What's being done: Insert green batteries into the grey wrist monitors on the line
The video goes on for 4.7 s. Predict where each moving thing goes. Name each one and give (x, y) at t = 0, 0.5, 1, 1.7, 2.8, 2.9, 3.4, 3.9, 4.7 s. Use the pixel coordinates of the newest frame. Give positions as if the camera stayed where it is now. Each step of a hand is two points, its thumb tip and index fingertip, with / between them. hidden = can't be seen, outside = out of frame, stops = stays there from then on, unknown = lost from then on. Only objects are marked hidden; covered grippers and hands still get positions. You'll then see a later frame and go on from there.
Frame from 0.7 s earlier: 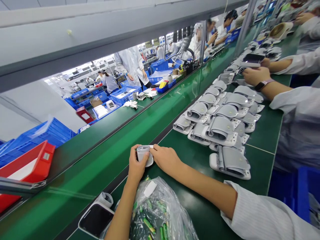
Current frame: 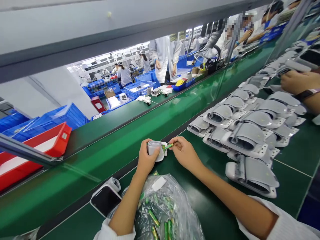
grey wrist monitor: (157, 150) (154, 147) (151, 146) (149, 147) (154, 150) (154, 150) (154, 152) stops
green battery: (163, 149) (161, 145) (157, 145) (156, 144) (160, 147) (160, 147) (160, 150) stops
green battery: (169, 146) hidden hidden (161, 146) (161, 147) (161, 147) (163, 150) (164, 151) (164, 153)
left hand: (158, 147)/(153, 142) (154, 143)/(150, 141) (151, 141)/(147, 141) (147, 142)/(144, 141) (153, 145)/(150, 142) (153, 145)/(151, 142) (154, 145)/(153, 142) (154, 145)/(155, 142) (152, 143)/(148, 139)
right hand: (173, 146)/(170, 144) (165, 161)/(164, 159) (171, 174)/(160, 176) (167, 148)/(165, 150) (162, 155)/(160, 158) (161, 156)/(160, 158) (164, 154)/(160, 146) (163, 157)/(159, 145) (165, 156)/(158, 148)

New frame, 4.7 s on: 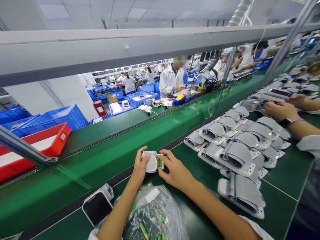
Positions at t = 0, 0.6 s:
left hand: (150, 152)/(147, 148) (155, 155)/(152, 152)

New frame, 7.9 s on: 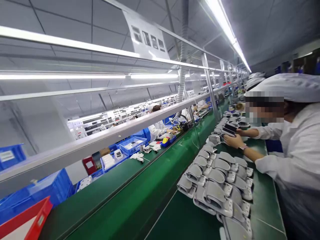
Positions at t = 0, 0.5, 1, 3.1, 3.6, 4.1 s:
grey wrist monitor: hidden (184, 187) (170, 201) stops

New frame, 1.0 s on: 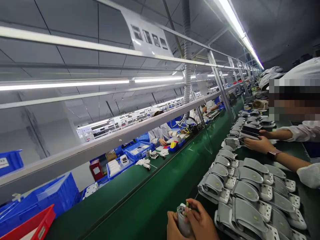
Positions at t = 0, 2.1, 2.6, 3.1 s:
left hand: (197, 229)/(181, 213) (183, 227)/(184, 218) (177, 224)/(181, 217) (187, 229)/(181, 211)

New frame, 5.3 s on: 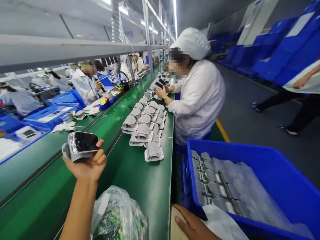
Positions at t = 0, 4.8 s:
grey wrist monitor: (82, 146) (118, 191)

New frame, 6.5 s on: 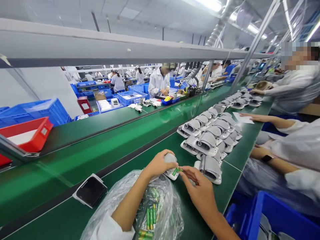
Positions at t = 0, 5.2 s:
left hand: (179, 165)/(175, 157) (186, 151)/(183, 138)

